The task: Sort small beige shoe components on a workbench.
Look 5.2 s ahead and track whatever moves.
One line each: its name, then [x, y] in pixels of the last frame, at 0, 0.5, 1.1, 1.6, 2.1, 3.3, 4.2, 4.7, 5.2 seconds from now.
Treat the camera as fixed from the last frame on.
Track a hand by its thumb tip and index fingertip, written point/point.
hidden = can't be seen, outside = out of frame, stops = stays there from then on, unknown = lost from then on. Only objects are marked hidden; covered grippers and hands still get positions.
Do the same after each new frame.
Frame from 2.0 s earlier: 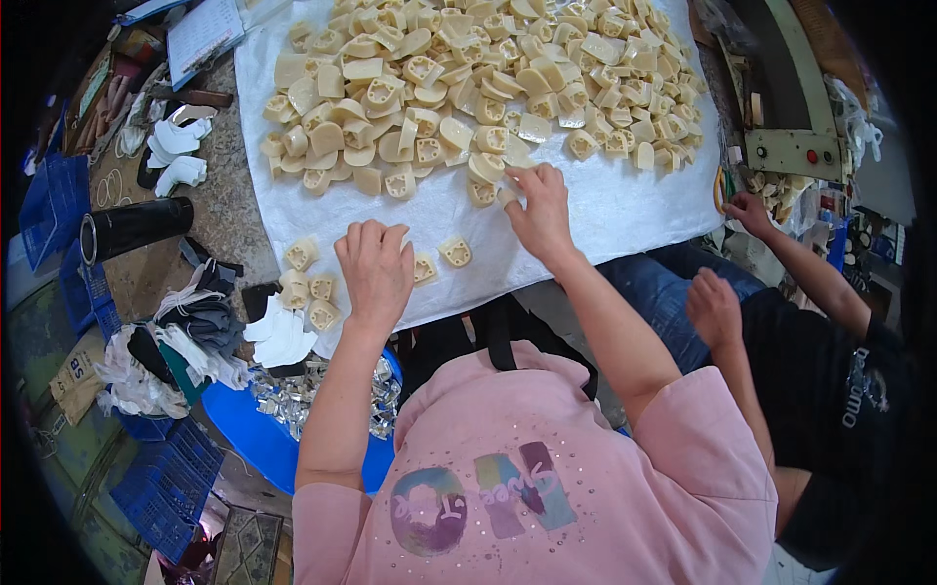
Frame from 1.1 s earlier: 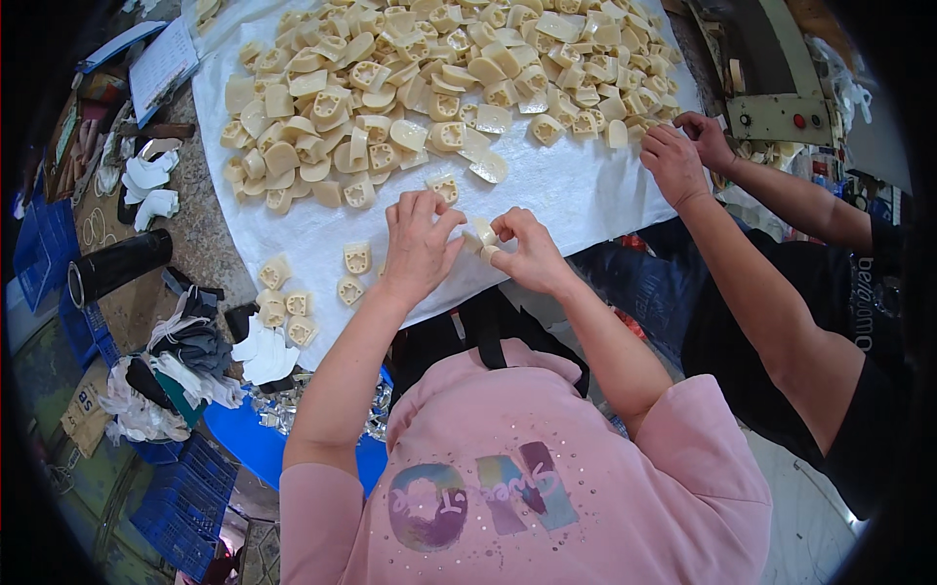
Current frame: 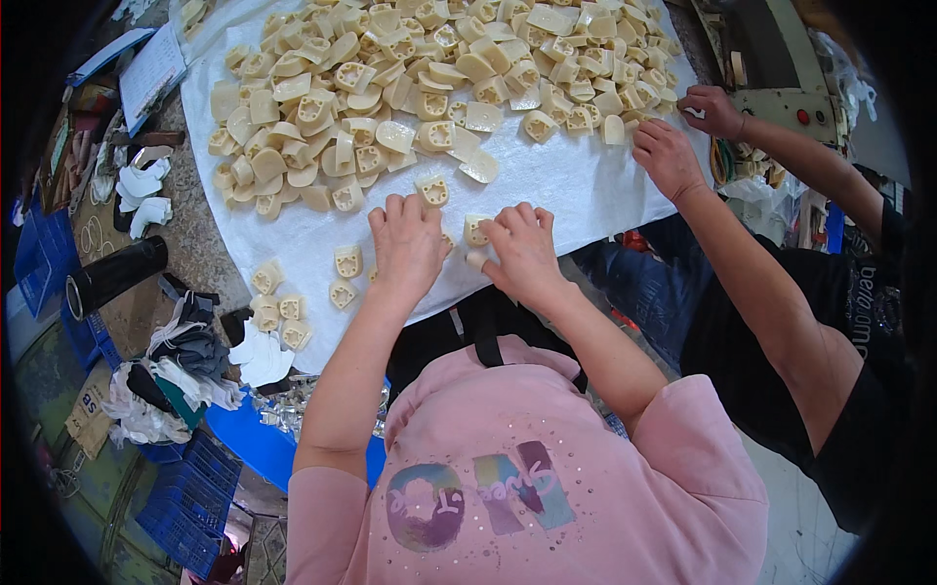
beige plastic heel piece: [477, 230] [440, 241] stops
beige plastic heel piece: [432, 190] [435, 190] hidden hidden [419, 257] hidden hidden hidden hidden
beige plastic heel piece: [479, 165] [477, 173] [490, 199] [506, 206] [478, 233] stops
beige plastic heel piece: hidden hidden hidden [432, 185] [436, 191] [436, 191] [440, 210] stops
beige plastic heel piece: [537, 126] [537, 126] [537, 126] [537, 126] [537, 126] [476, 193] stops
left hand: [430, 243]/[427, 221] [430, 215]/[434, 195] [462, 223]/[467, 205] [470, 235]/[478, 215] [409, 196]/[414, 169] [402, 235]/[404, 223] [403, 244]/[404, 223] [400, 165]/[400, 145] [410, 167]/[406, 164]
right hand: [490, 261]/[487, 232] [491, 175]/[490, 159] [521, 224]/[515, 210] [533, 230]/[529, 219] [503, 163]/[502, 139] [494, 217]/[477, 204] [467, 198]/[453, 186] [483, 123]/[478, 121] [543, 198]/[531, 181]

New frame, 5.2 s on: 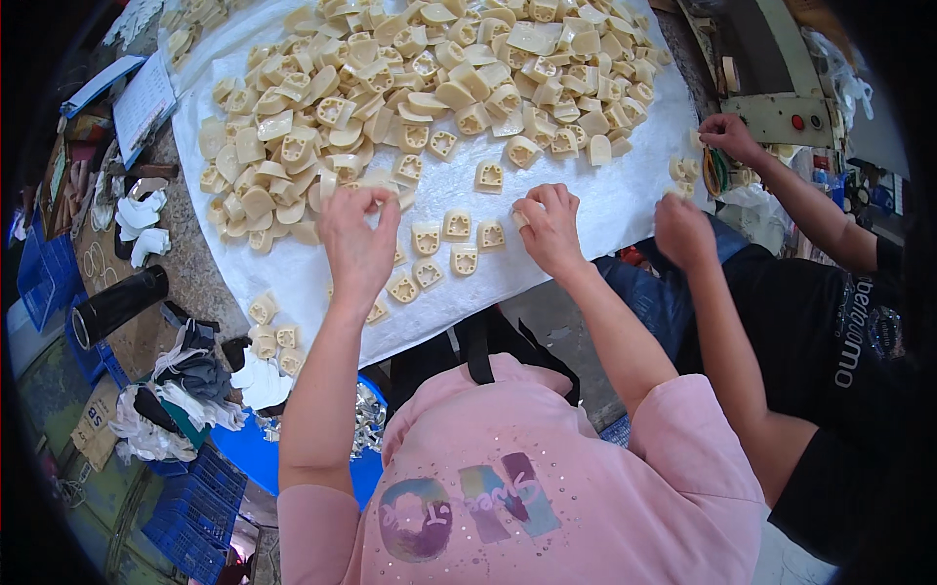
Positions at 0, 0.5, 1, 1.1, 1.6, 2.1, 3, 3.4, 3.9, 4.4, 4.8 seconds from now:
beige plastic heel piece: [489, 177] [487, 173] [495, 201] [496, 201] [496, 201] [496, 201] hidden hidden hidden hidden hidden
beige plastic heel piece: [521, 151] [521, 151] [521, 151] [521, 151] [526, 176] [519, 232] hidden hidden hidden hidden hidden
beige plastic heel piece: hidden hidden hidden hidden hidden hidden hidden [451, 190] [428, 270] stops
beige plastic heel piece: hidden hidden hidden hidden hidden hidden hidden hidden hidden [334, 229] [347, 266]
left hand: [391, 201]/[386, 198] [439, 192]/[438, 192] [441, 181]/[433, 168] [437, 186]/[428, 176] [442, 158]/[436, 149] [464, 196]/[462, 186] [382, 212]/[383, 200] [380, 202]/[374, 195] [400, 303]/[396, 294] [350, 254]/[340, 233] [359, 288]/[344, 267]
right hand: [528, 222]/[515, 206] [501, 191]/[498, 184] [517, 221]/[508, 210] [524, 209]/[513, 197] [540, 193]/[533, 182] [532, 258]/[520, 238] [421, 188]/[417, 176] [484, 213]/[472, 198] [454, 288]/[448, 283] [395, 211]/[376, 200] [398, 226]/[383, 204]

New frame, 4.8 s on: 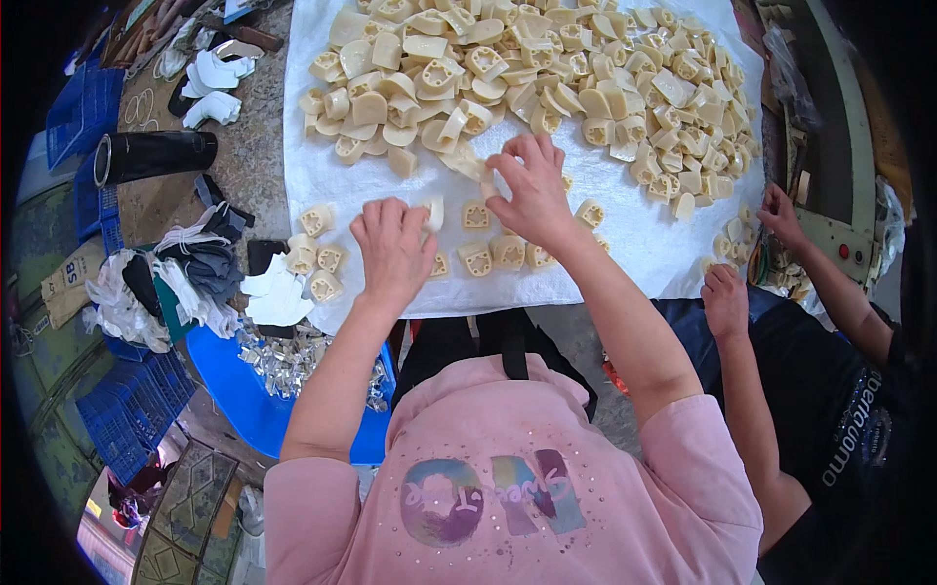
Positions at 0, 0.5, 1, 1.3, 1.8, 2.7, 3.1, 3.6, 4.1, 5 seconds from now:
beige plastic heel piece: hidden hidden hidden hidden hidden [496, 159] [476, 214] hidden hidden hidden
left hand: [426, 240]/[424, 214] [449, 242]/[448, 223] [392, 171]/[401, 148] [396, 185]/[401, 172] [376, 258]/[375, 249] [441, 156]/[445, 142] [442, 185]/[443, 169] [409, 273]/[414, 258] [384, 188]/[386, 157] [395, 220]/[390, 194]
right hand: [495, 197]/[492, 170] [497, 246]/[492, 228] [492, 164]/[491, 149] [469, 172]/[477, 163] [428, 210]/[425, 189] [500, 174]/[510, 164] [492, 231]/[503, 212] [460, 249]/[455, 228] [493, 155]/[495, 136] [501, 223]/[506, 199]

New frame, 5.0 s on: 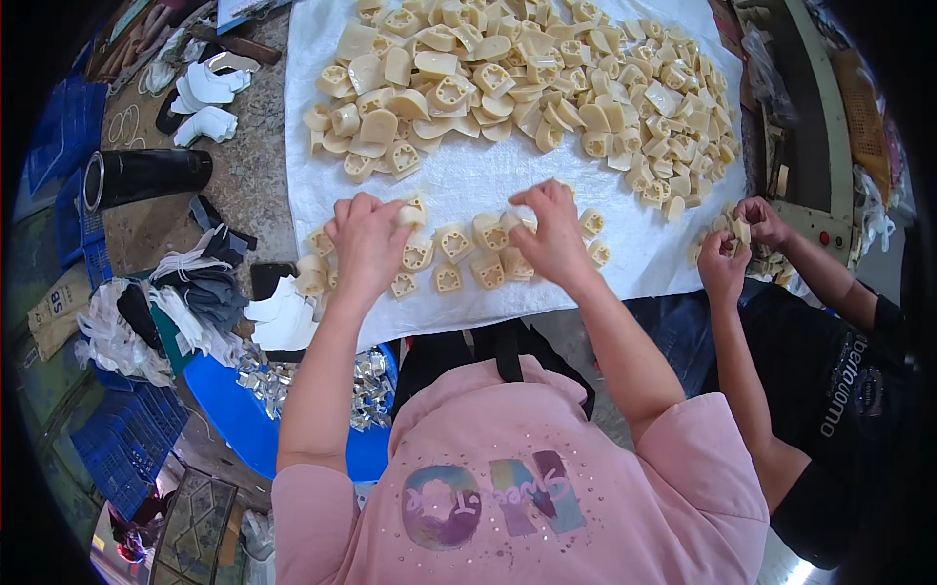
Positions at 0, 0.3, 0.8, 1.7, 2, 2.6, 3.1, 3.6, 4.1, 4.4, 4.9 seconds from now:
beige plastic heel piece: hidden hidden hidden hidden [468, 105] [523, 173] [486, 253] [467, 277] hidden hidden hidden
left hand: [406, 235]/[400, 209] [389, 207]/[383, 176] [386, 149]/[372, 138] [385, 273]/[384, 264] [381, 215]/[377, 196] [388, 147]/[405, 124] [395, 312]/[397, 294] [456, 302]/[450, 287] [435, 307]/[442, 286] [433, 311]/[437, 288] [432, 153]/[441, 129]
right hand: [511, 234]/[515, 211] [436, 182]/[428, 169] [486, 207]/[472, 196] [474, 96]/[476, 77] [486, 106]/[491, 94] [549, 181]/[550, 173] [515, 254]/[514, 239] [496, 287]/[496, 269] [509, 282]/[505, 273] [527, 247]/[515, 222] [518, 97]/[507, 86]

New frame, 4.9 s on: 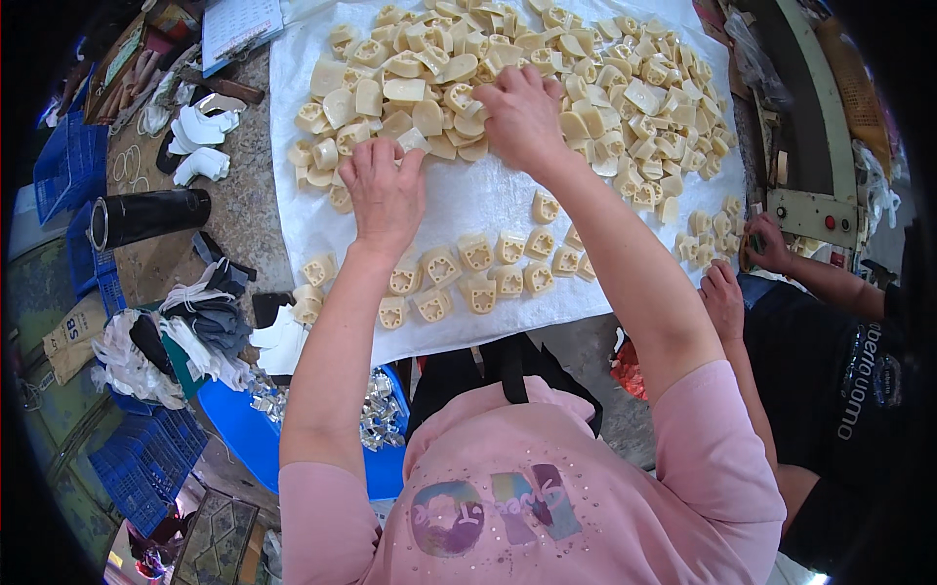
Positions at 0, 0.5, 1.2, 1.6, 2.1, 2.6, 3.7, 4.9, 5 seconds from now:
left hand: [414, 178]/[419, 154] [428, 140]/[427, 121] [485, 283]/[482, 276] [502, 275]/[504, 262] [451, 153]/[460, 135] [449, 134]/[455, 130] [514, 224]/[531, 208] [471, 171]/[475, 148] [479, 160]/[478, 135]
right hand: [493, 114]/[481, 104] [515, 141]/[507, 129] [529, 263]/[519, 255] [551, 225]/[541, 205] [545, 142]/[544, 129] [564, 211]/[559, 204] [571, 197]/[568, 192] [568, 195]/[564, 169] [552, 173]/[542, 150]

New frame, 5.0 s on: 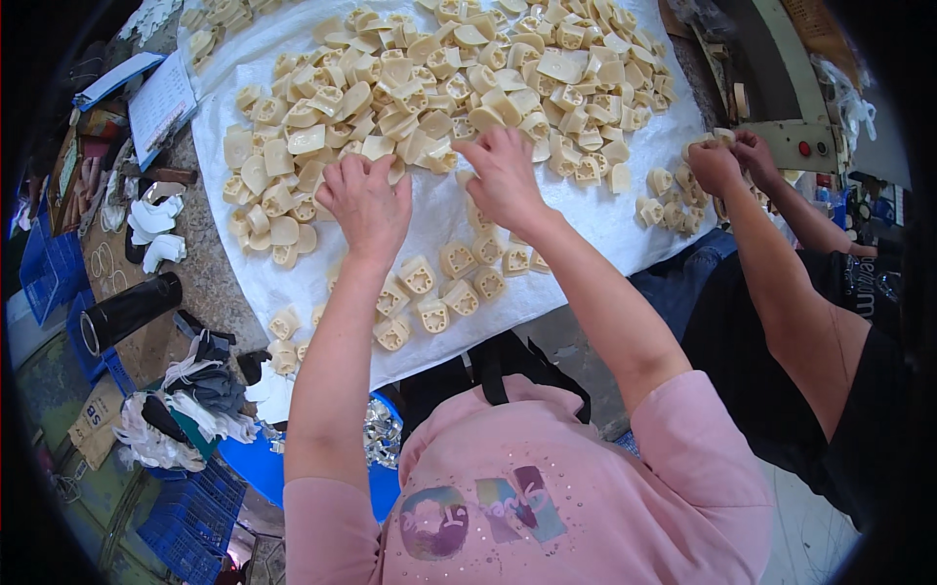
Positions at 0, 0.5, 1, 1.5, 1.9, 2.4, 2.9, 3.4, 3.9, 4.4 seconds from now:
beige plastic heel piece: hidden [513, 185] [528, 226] [528, 226] [528, 226] [528, 226] [528, 226] [528, 226] [528, 226] hidden
beige plastic heel piece: hidden hidden [408, 176] [484, 209] [490, 230] [486, 232] [483, 235] [490, 240] hidden hidden
left hand: [402, 183]/[395, 158] [407, 163]/[393, 144] [402, 184]/[382, 173] [469, 218]/[457, 200] [473, 231]/[460, 214] unknown
right hand: [480, 175]/[462, 154] [524, 199]/[527, 175] [548, 233]/[545, 204] [578, 187]/[581, 166] [562, 265]/[559, 242] [562, 266]/[552, 242] [563, 265]/[560, 239] [511, 267]/[504, 258] [559, 258]/[562, 234] [560, 231]/[555, 202]

